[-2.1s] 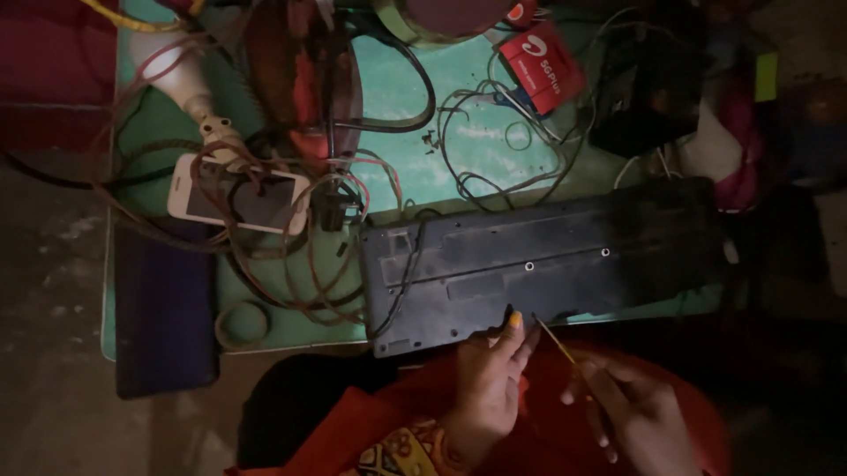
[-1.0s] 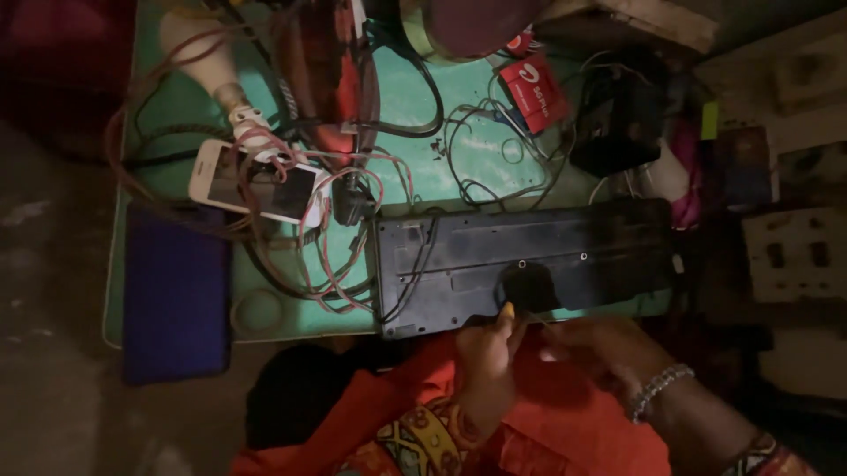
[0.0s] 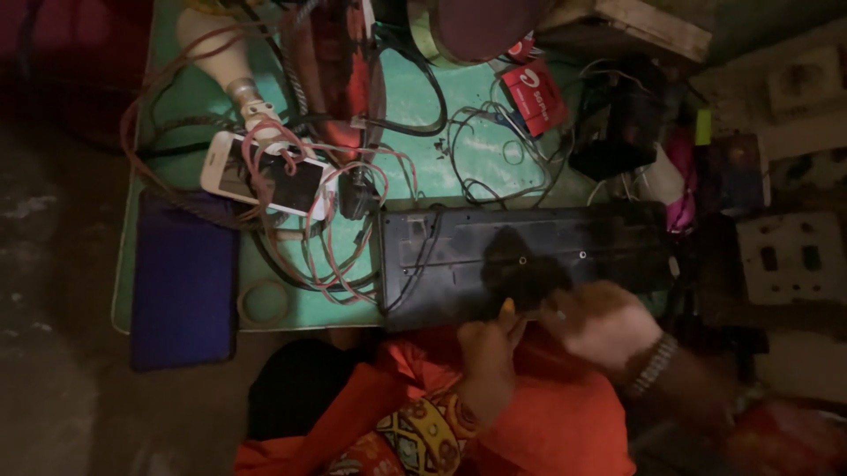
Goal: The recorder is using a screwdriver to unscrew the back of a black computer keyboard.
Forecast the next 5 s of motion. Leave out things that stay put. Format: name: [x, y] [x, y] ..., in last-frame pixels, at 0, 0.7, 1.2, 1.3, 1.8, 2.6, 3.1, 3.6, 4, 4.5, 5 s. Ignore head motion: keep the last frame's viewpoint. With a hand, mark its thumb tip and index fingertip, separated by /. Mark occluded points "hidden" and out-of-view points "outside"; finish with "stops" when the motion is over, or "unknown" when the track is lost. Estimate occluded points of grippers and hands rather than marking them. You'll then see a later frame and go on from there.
yellow-handled screwdriver: [543, 312] [560, 330] [554, 325] [553, 327] [549, 315] [550, 315] [550, 315] [539, 303] [537, 302] [533, 311] [538, 306]
left hand: [510, 308]/[512, 309] [504, 304]/[503, 324] [506, 299]/[504, 316] [506, 300]/[505, 316] [505, 303]/[493, 330] [500, 305]/[506, 312] [498, 302]/[496, 316] [498, 304]/[495, 324] [499, 303]/[498, 313] [498, 303]/[490, 321] [497, 302]/[494, 319]
right hand: [559, 331]/[552, 319] [565, 347]/[564, 327] [561, 345]/[566, 327] [559, 348]/[561, 321] [560, 322]/[559, 312] [549, 331]/[558, 319] [538, 311]/[549, 302] [528, 296]/[533, 293] [532, 303]/[529, 289] [530, 302]/[530, 293] [522, 298]/[528, 292]

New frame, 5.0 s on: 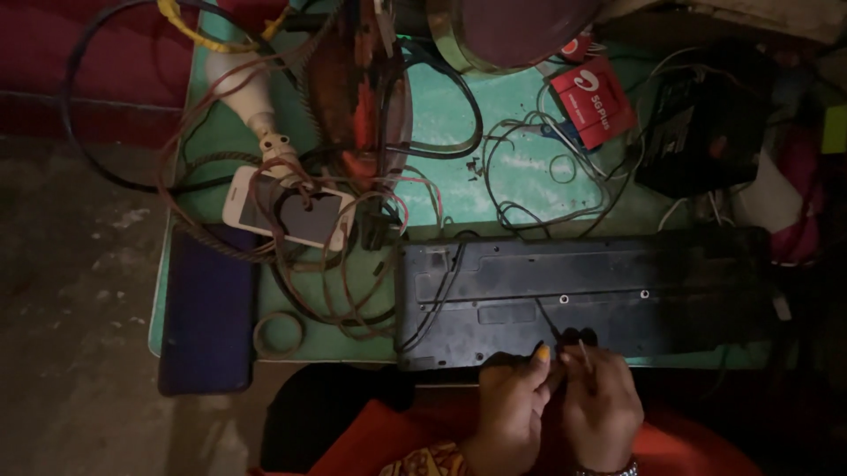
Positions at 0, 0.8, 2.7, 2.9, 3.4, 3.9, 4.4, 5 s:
black computer keyboard: [584, 299] [582, 304] [577, 288] [582, 290] [625, 296] [574, 296] [577, 280] [587, 275]
yellow-handled screwdriver: [589, 366] hidden hidden [669, 339] [743, 330] [827, 319] [841, 325] outside
left hand: [541, 349]/[536, 369] [542, 354]/[536, 356] [387, 357]/[366, 341] [411, 375]/[384, 334] [428, 365]/[403, 333] [595, 360]/[631, 278] [600, 366]/[585, 278] [631, 348]/[621, 285]
right hand: [569, 354]/[578, 346] [547, 241]/[555, 228] unknown

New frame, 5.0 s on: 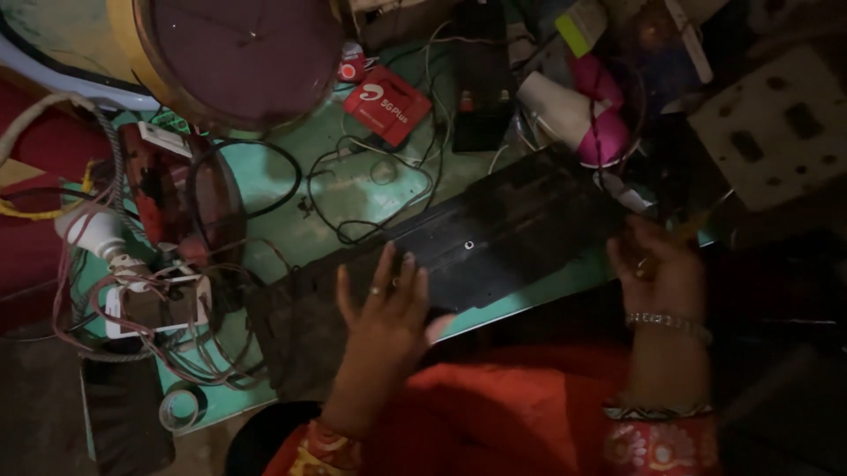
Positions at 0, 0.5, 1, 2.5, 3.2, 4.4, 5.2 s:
black computer keyboard: [439, 264] [440, 256] [436, 258] [395, 285] [361, 306] [375, 318] [387, 307]
yellow-handled screwdriver: [693, 223] [699, 241] [697, 236] hidden [483, 297] [294, 380] [294, 357]
left hand: [457, 322]/[424, 273] [497, 286]/[495, 259] [493, 302]/[502, 273] [277, 390]/[237, 382] [232, 374]/[225, 371] [249, 331]/[248, 356] [263, 325]/[261, 348]
right hand: [646, 228]/[646, 216] [660, 233]/[659, 223] [643, 237]/[646, 224] [565, 250]/[557, 240] [499, 334]/[496, 326] [289, 383]/[299, 373] [287, 365]/[303, 357]

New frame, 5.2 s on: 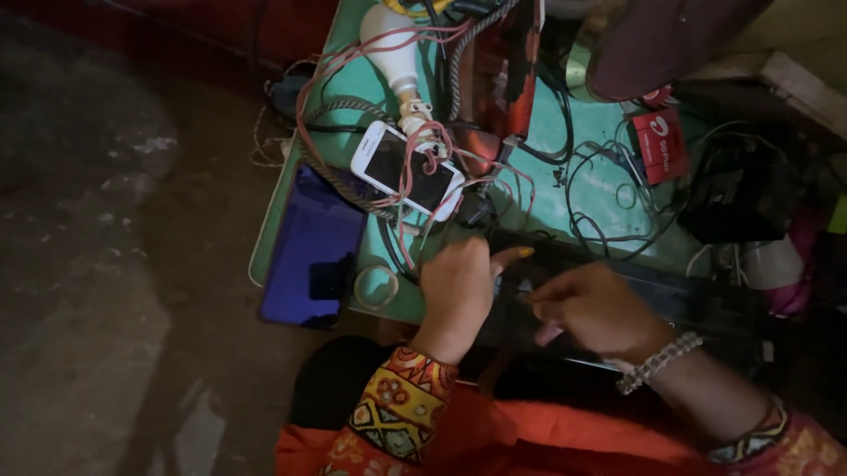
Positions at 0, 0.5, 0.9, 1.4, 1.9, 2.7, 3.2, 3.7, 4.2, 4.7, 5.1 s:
black computer keyboard: [630, 311] [621, 311] [620, 312] [624, 310] [615, 310] [612, 310] [625, 315] [621, 313] [608, 301] stops
yellow-handled screwdriver: [535, 300] [531, 302] [535, 305] [540, 309] [536, 307] [530, 305] [547, 323] [540, 317] [540, 303] stops
right hand: [537, 305]/[531, 304] [540, 314]/[531, 299] [564, 318]/[527, 291] [546, 307]/[533, 306] [545, 298]/[539, 301] [553, 312]/[526, 291] [565, 343]/[553, 320] [550, 333]/[542, 317] [534, 312]/[534, 313] [544, 299]/[538, 311] [543, 302]/[540, 307]

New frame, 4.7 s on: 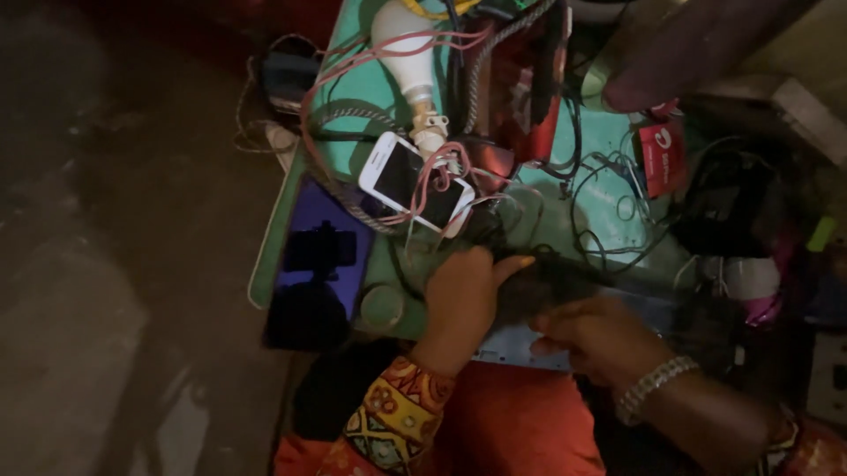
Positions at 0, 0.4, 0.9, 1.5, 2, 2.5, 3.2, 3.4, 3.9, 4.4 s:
black computer keyboard: [606, 321] [602, 321] [599, 317] [601, 320] [617, 324] [688, 376] [694, 373] [739, 402] [712, 391] [644, 355]
yellow-handled screwdriver: [540, 325] [538, 321] [533, 318] [531, 311] [523, 304] [812, 395] [745, 370] [785, 387] hidden hidden
left hand: [526, 261]/[487, 283] [525, 260]/[484, 288] [520, 258]/[484, 284] [523, 257]/[486, 284] [528, 259]/[487, 280] [523, 271]/[498, 258] [515, 344]/[482, 330] [527, 348]/[489, 347] [544, 316]/[517, 295] [532, 217]/[562, 192]
right hand: [543, 318]/[535, 327] [541, 321]/[537, 323] [544, 324]/[537, 323] [560, 329]/[531, 306] [571, 334]/[562, 315] [752, 383]/[760, 388] [731, 369]/[731, 369] [768, 392]/[755, 382] [746, 376]/[740, 368] [683, 370]/[669, 362]

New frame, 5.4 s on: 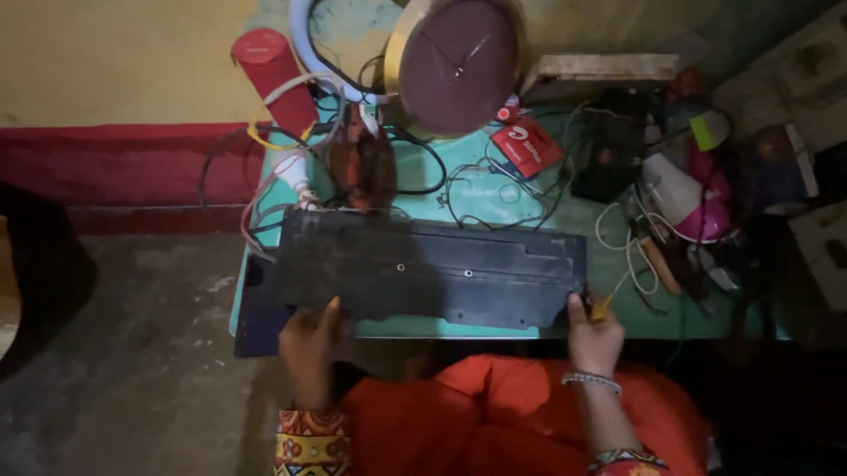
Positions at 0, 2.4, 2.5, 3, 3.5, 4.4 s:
black computer keyboard: [434, 271] [419, 240] [419, 240] [419, 240] [427, 247] [421, 262]
yellow-handled screwdriver: [603, 307] [640, 318] [640, 316] [646, 288] [557, 337] [565, 333]
left hand: [335, 303]/[330, 322] [507, 375]/[498, 366] [496, 376]/[487, 362] [465, 300]/[456, 279] [531, 219]/[521, 201] [534, 240]/[511, 234]
right hand: [576, 299]/[588, 293] [635, 327]/[623, 334] [635, 324]/[624, 331] [649, 291]/[624, 287] [563, 357]/[564, 341] [576, 356]/[568, 344]

